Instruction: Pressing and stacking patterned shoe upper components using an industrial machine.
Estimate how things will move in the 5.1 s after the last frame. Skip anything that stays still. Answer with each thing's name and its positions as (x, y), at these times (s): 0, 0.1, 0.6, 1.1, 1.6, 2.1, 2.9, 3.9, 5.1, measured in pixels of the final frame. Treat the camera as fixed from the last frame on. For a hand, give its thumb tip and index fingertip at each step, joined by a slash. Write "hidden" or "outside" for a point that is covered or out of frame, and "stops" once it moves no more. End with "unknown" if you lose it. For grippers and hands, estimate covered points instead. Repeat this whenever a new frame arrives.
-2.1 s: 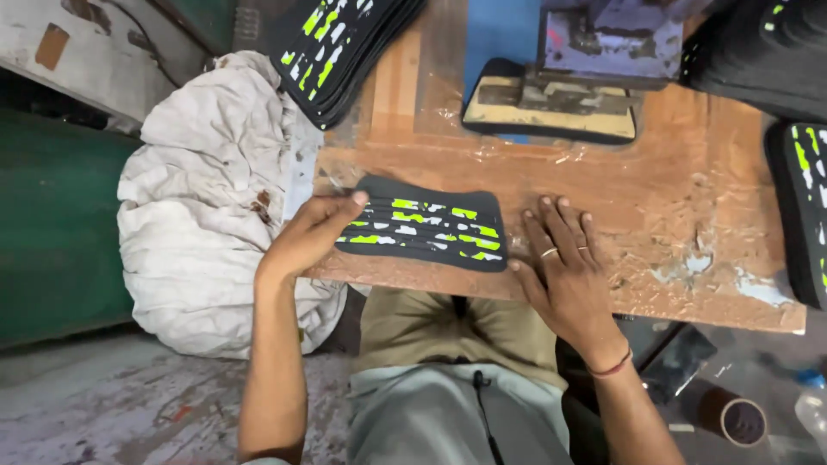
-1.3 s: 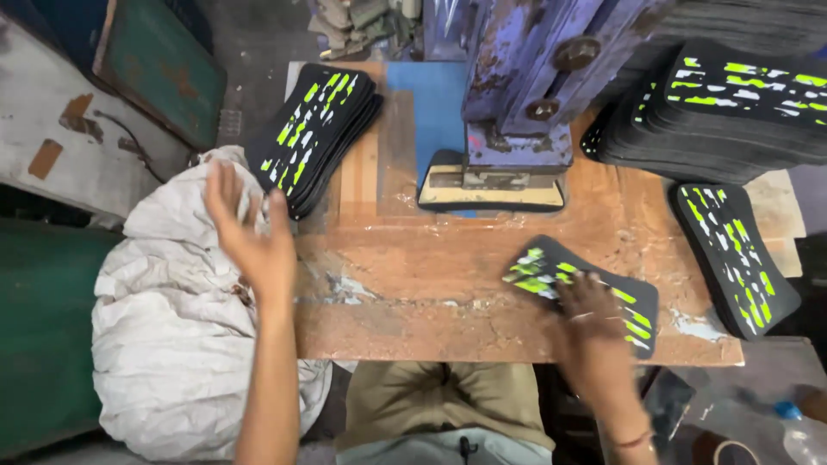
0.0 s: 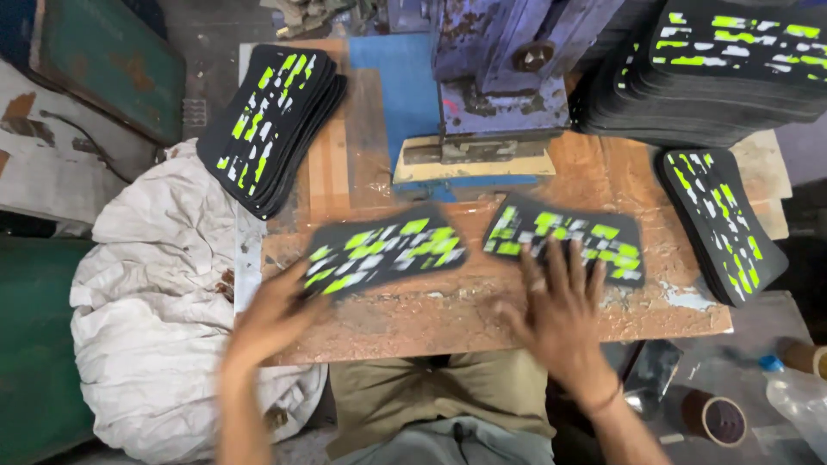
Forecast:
black shoe upper with neon pattern: (385, 251) (356, 280) (373, 286) (367, 285) (251, 129) (254, 117) (254, 117) (254, 117) hidden
black shoe upper with neon pattern: (565, 243) (563, 204) (465, 178) (461, 177) (461, 177) (461, 177) (468, 172) (377, 289) (266, 118)
black shoe upper with neon pattern: (721, 222) (721, 222) (721, 222) (721, 222) (699, 218) (513, 257) (519, 246) (463, 173) (463, 173)
black shoe upper with neon pattern: hidden hidden hidden hidden hidden (708, 219) (708, 219) (708, 219) (512, 255)
left hand: (327, 297)/(329, 258) (296, 319)/(302, 297) (312, 277)/(316, 303) (291, 271)/(312, 297) (227, 175)/(214, 152) (363, 266)/(351, 239) (414, 193)/(404, 154) (330, 301)/(331, 304) (353, 261)/(344, 232)
right hand: (491, 306)/(522, 246) (490, 255)/(524, 199) (410, 251)/(420, 196) (452, 316)/(454, 267) (665, 209)/(691, 193) (479, 283)/(491, 247) (465, 301)/(480, 253) (442, 293)/(444, 237) (480, 284)/(492, 247)

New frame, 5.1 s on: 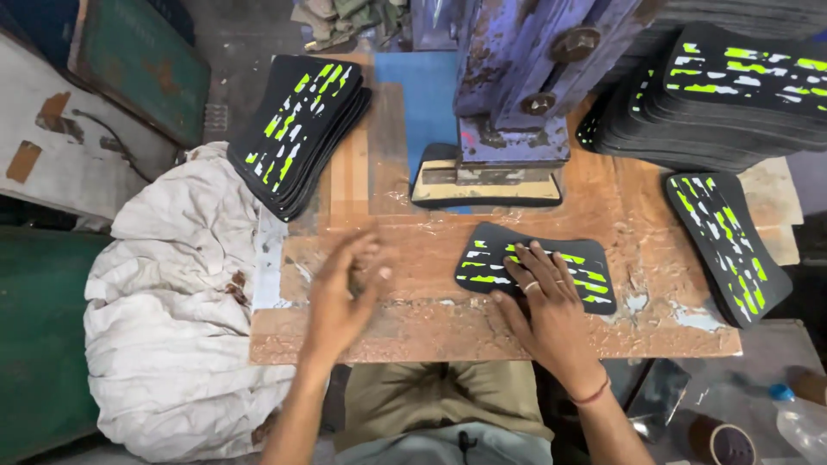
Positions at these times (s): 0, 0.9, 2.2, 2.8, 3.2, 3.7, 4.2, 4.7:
black shoe upper with neon pattern: (486, 189) (491, 179) (249, 134) (310, 108) (305, 130) stops
black shoe upper with neon pattern: (535, 269) (537, 265) (486, 185) (486, 185) (486, 185) (486, 185) (477, 210) (389, 292)
black shoe upper with neon pattern: (726, 245) (726, 245) (726, 245) (719, 233) (547, 279) (544, 272) (548, 272) (484, 188)
left hand: (372, 266)/(366, 238) (433, 196)/(430, 175) (222, 169)/(206, 147) (322, 172)/(288, 89) (341, 177)/(293, 121) (424, 216)/(393, 176) (421, 227)/(420, 199) (343, 299)/(342, 303)
right hand: (496, 296)/(509, 261) (469, 327)/(490, 275) (467, 321)/(474, 269) (677, 233)/(718, 209) (500, 307)/(521, 265) (499, 295)/(512, 262) (477, 346)/(496, 288) (422, 251)/(436, 198)

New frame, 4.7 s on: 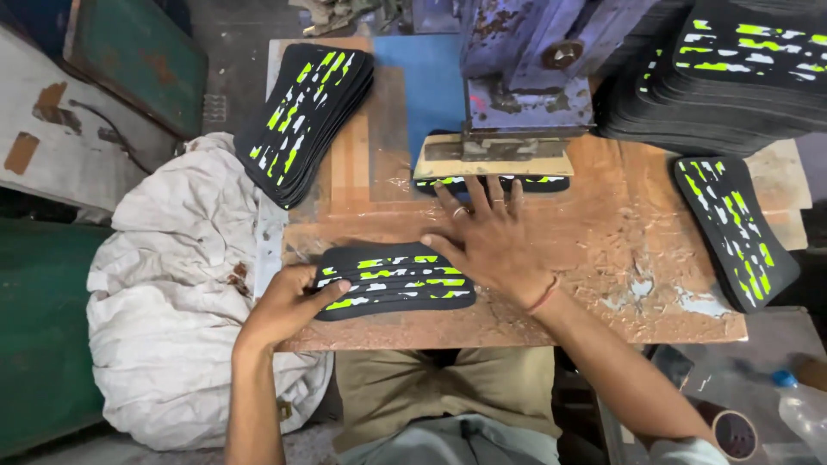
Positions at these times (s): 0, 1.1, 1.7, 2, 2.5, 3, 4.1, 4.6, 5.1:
black shoe upper with neon pattern: (393, 280) (296, 128) (307, 109) (307, 109) (307, 109) (307, 109) (307, 109) hidden hidden
black shoe upper with neon pattern: (492, 174) (498, 175) (498, 175) (498, 175) (501, 164) (392, 278) (370, 254) (307, 108) (307, 108)
black shoe upper with neon pattern: (734, 230) (745, 235) (537, 255) (542, 255) (542, 258) (539, 171) (497, 175) stops
black shoe upper with neon pattern: hidden hidden (744, 235) (744, 235) (744, 235) (744, 235) (744, 235) (592, 280) (540, 254)
left hand: (347, 286)/(346, 291) (266, 173)/(257, 153) (402, 249)/(396, 220) (401, 222)/(375, 175) (440, 179)/(436, 159) (342, 289)/(338, 291) (322, 265)/(324, 257) (271, 177)/(208, 146) (391, 246)/(378, 217)
right hand: (427, 239)/(442, 185) (672, 238)/(731, 212) (489, 287)/(504, 249) (494, 285)/(507, 249) (484, 307)/(499, 258) (466, 228)/(491, 172) (519, 308)/(532, 261) (547, 301)/(564, 269) (491, 285)/(502, 251)

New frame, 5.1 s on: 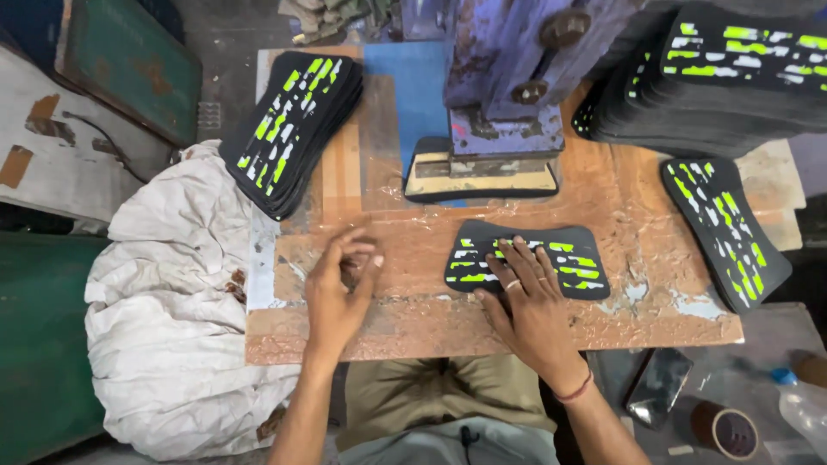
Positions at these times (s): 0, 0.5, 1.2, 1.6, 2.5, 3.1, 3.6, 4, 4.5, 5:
black shoe upper with neon pattern: (481, 181) (482, 174) (387, 289) (382, 289) (272, 116) (280, 124) stops
black shoe upper with neon pattern: (526, 261) (525, 265) (480, 181) (478, 180) (478, 180) (478, 180) (478, 180) (467, 206) (377, 286) (374, 288)
black shoe upper with neon pattern: (724, 232) (724, 232) (724, 232) (724, 232) (676, 235) (526, 261) (527, 263) (537, 266) (475, 180) (479, 179)
left hand: (377, 259)/(362, 230) (423, 197)/(408, 158) (340, 299)/(338, 306) (337, 299)/(337, 302) (254, 148)/(222, 113) (383, 260)/(369, 233) (423, 199)/(392, 151) (416, 229)/(412, 192) (335, 295)/(333, 298) (330, 302)/(332, 292)
right hand: (481, 293)/(490, 258) (477, 302)/(488, 262) (420, 248)/(429, 192) (439, 282)/(443, 227) (651, 242)/(662, 230) (487, 293)/(498, 255) (484, 298)/(495, 259) (469, 337)/(492, 274) (417, 250)/(426, 191) (458, 313)/(466, 258)

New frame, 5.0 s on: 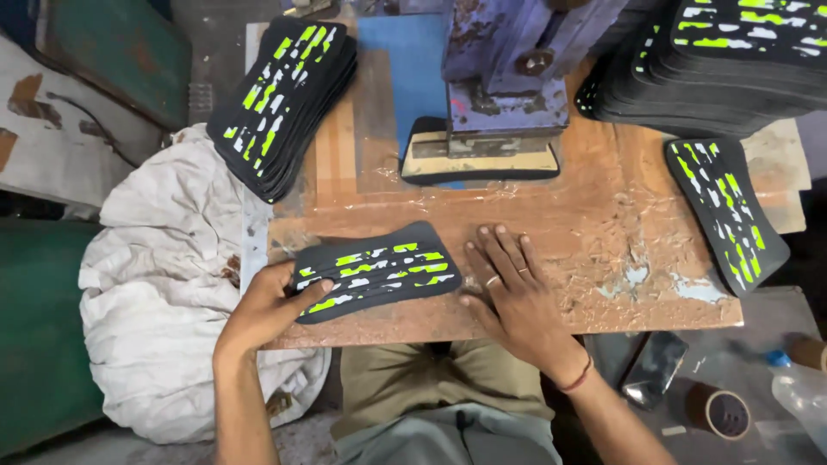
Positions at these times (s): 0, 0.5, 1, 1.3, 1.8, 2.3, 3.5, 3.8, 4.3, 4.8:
black shoe upper with neon pattern: (375, 273) (307, 178) (280, 97) (280, 97) (280, 97) (280, 97) (280, 97) hidden hidden hidden
black shoe upper with neon pattern: (481, 161) (481, 161) (481, 161) (481, 161) (481, 161) (378, 260) (382, 269) (266, 90) (277, 95) (277, 95)
black shoe upper with neon pattern: (726, 212) (726, 212) (561, 261) (540, 242) (537, 247) (587, 208) (483, 165) stops
black shoe upper with neon pattern: hidden hidden (734, 214) (734, 214) (734, 214) (734, 214) (734, 214) (722, 213) (538, 242) (542, 242)
left hand: (329, 287)/(332, 276) (269, 222)/(266, 212) (329, 225)/(325, 199) (390, 243)/(380, 218) (425, 184)/(392, 133) (319, 304)/(323, 261) (333, 283)/(334, 277) (239, 133)/(222, 110) (378, 249)/(370, 213) (407, 196)/(373, 146)
right hand: (460, 299)/(470, 243) (593, 260)/(620, 219) (514, 290)/(527, 249) (493, 277)/(501, 245) (490, 285)/(497, 249) (507, 269)/(543, 210) (474, 310)/(485, 257) (670, 204)/(737, 179) (489, 283)/(499, 247) (490, 279)/(499, 247)

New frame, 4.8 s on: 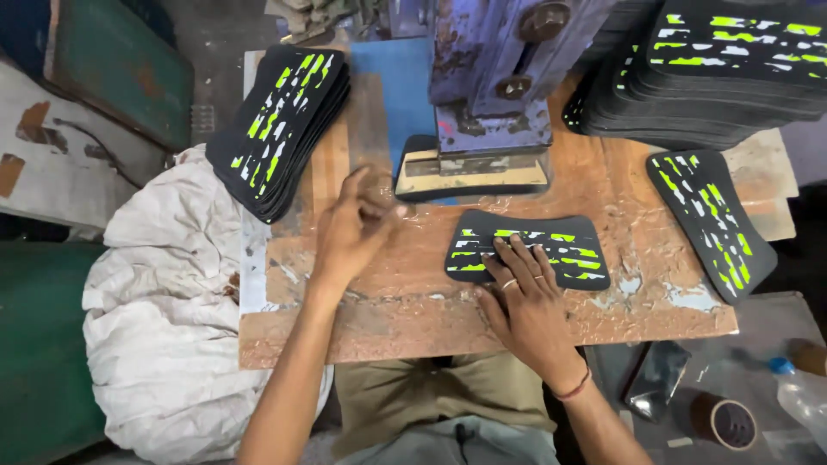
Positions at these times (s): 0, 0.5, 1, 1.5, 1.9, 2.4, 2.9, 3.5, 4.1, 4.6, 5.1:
black shoe upper with neon pattern: (472, 178) (452, 210) (376, 285) (371, 288) (359, 274) (277, 117) stops
black shoe upper with neon pattern: (527, 252) (532, 256) (467, 171) (470, 174) (470, 174) (470, 174) (470, 174) (473, 177) (371, 279) (372, 282) (303, 202)
black shoe upper with neon pattern: (711, 223) (711, 223) (711, 223) (711, 223) (711, 223) (569, 277) (514, 258) (509, 259) (473, 174) stops
left hand: (398, 210)/(363, 163) (393, 241)/(391, 205) (328, 291)/(326, 297) (329, 300)/(332, 297) (313, 288)/(316, 278) (241, 180)/(184, 153) (374, 249)/(358, 215) (418, 198)/(411, 163) (326, 291)/(327, 291) (324, 297)/(328, 291) (261, 240)/(258, 241)
right hand: (481, 289)/(488, 257) (471, 327)/(493, 267) (408, 244)/(420, 187) (449, 303)/(457, 248) (482, 313)/(492, 260) (521, 303)/(541, 261) (468, 295)/(478, 253) (462, 313)/(471, 263) (417, 244)/(426, 186) (449, 302)/(454, 247) (567, 257)/(581, 225)

